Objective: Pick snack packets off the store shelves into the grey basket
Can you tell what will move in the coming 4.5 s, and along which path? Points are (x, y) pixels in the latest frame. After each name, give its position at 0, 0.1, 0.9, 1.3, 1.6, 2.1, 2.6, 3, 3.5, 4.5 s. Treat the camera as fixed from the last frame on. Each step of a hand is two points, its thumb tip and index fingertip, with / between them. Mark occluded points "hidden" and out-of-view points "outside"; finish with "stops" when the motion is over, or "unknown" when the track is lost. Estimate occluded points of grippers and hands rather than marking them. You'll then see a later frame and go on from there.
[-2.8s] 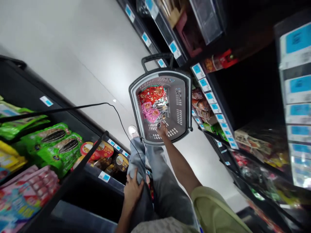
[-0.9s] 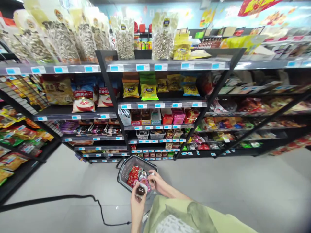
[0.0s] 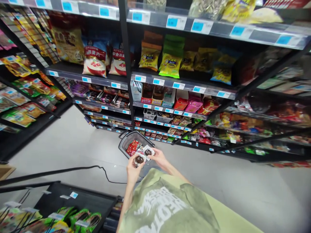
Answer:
small white cup with dark filling: (148, 152) (149, 152) (150, 150) (150, 140) (156, 131) (154, 114) hidden hidden hidden hidden
small white cup with dark filling: (139, 160) (139, 160) (138, 159) (136, 161) (133, 161) (137, 149) (136, 147) (133, 140) (137, 139) (142, 139)
left hand: (144, 162)/(138, 155) (144, 162)/(138, 155) (143, 162)/(138, 156) (141, 162)/(135, 159) (137, 161)/(131, 159) (140, 148)/(134, 149) (141, 145)/(134, 146) (137, 141)/(132, 138) (138, 144)/(134, 143) (142, 143)/(140, 141)
right hand: (148, 157)/(148, 149) (149, 157)/(148, 149) (149, 152)/(151, 148) (152, 139)/(152, 138) (155, 128)/(156, 129) (153, 113)/(155, 114) unknown

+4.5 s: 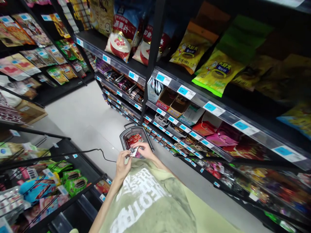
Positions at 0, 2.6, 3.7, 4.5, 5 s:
left hand: (131, 156)/(130, 154) (132, 177)/(127, 178) (127, 175)/(125, 176) stops
right hand: (136, 149)/(133, 148) (139, 151)/(139, 145) (139, 153)/(138, 154) stops

